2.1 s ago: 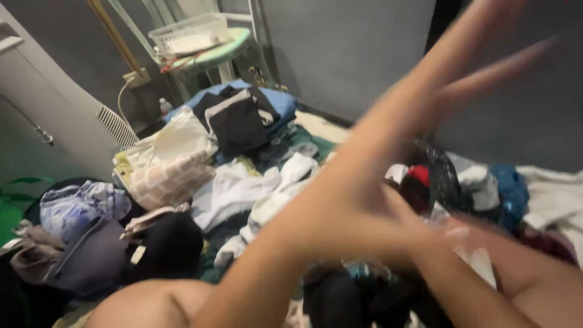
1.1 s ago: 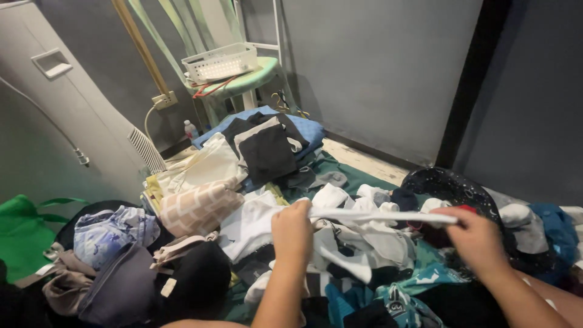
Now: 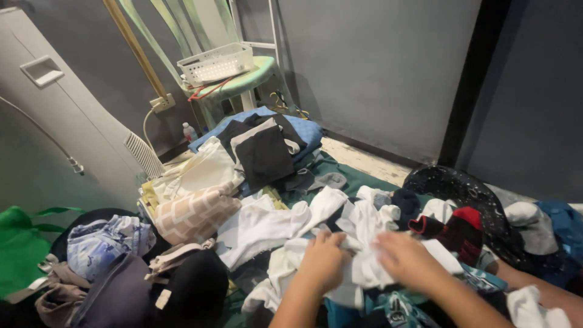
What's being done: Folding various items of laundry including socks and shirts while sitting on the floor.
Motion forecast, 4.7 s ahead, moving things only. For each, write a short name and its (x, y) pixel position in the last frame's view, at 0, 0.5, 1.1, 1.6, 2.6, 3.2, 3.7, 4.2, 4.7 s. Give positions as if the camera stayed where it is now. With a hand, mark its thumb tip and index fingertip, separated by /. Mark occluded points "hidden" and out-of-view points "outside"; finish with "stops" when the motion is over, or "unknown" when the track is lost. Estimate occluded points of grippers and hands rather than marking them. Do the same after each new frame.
long white sock: (373, 268) (376, 272) (376, 272) (376, 272) (376, 272) (376, 272) (383, 259) stops
light gray ankle sock: (358, 220) (344, 226) (335, 202) (363, 232) (414, 225) (368, 228) (378, 225) stops
black bra: outside outside outside outside outside outside outside outside (343, 297)
left hand: (338, 265)/(347, 259) (337, 276)/(340, 274) (364, 233)/(350, 212) (345, 227)/(346, 216) (337, 279)/(350, 255) (336, 291)/(368, 277) (342, 256)/(350, 244) outside/(370, 317) (359, 252)/(361, 248)
right hand: (381, 254)/(373, 239) (344, 239)/(347, 222) (366, 188)/(361, 186) (384, 232)/(376, 220) (441, 199)/(436, 191) (395, 239)/(408, 223) (413, 237)/(413, 236) outside/(395, 308) (395, 304)/(378, 284)

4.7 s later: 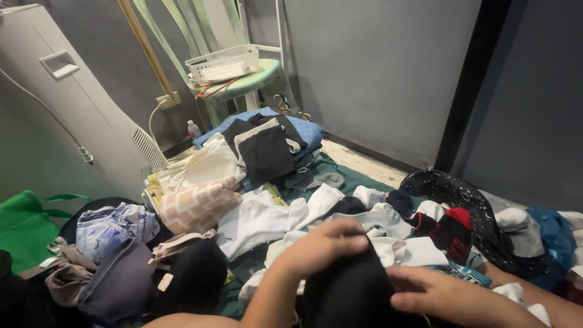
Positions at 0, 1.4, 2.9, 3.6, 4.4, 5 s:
black bra: (346, 287) (386, 268) (386, 249) (379, 229) (147, 245) (158, 248)
left hand: (362, 248)/(365, 246) (371, 237)/(379, 221) (373, 233)/(373, 218) (345, 237)/(359, 219) (172, 236)/(164, 226) (317, 251)/(319, 233)
right hand: (396, 301)/(380, 282) (407, 250)/(398, 241) (416, 231)/(416, 218) (412, 211)/(378, 220) (172, 254)/(173, 252) (379, 287)/(379, 274)

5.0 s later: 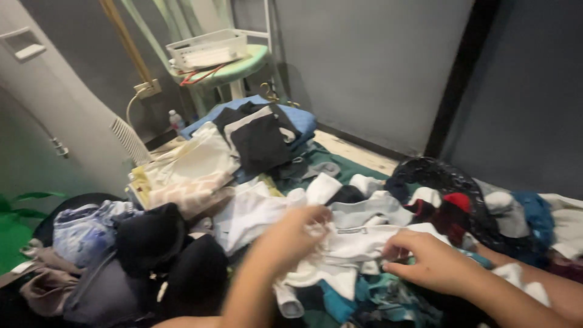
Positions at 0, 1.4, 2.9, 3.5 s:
teal camouflage cloth: (392, 296) (380, 234) (443, 227) outside
left hand: (323, 237)/(323, 219) (314, 217)/(312, 200) (381, 208)/(365, 171) outside
right hand: (383, 268)/(382, 255) (448, 204)/(443, 206) (501, 171)/(486, 160) outside

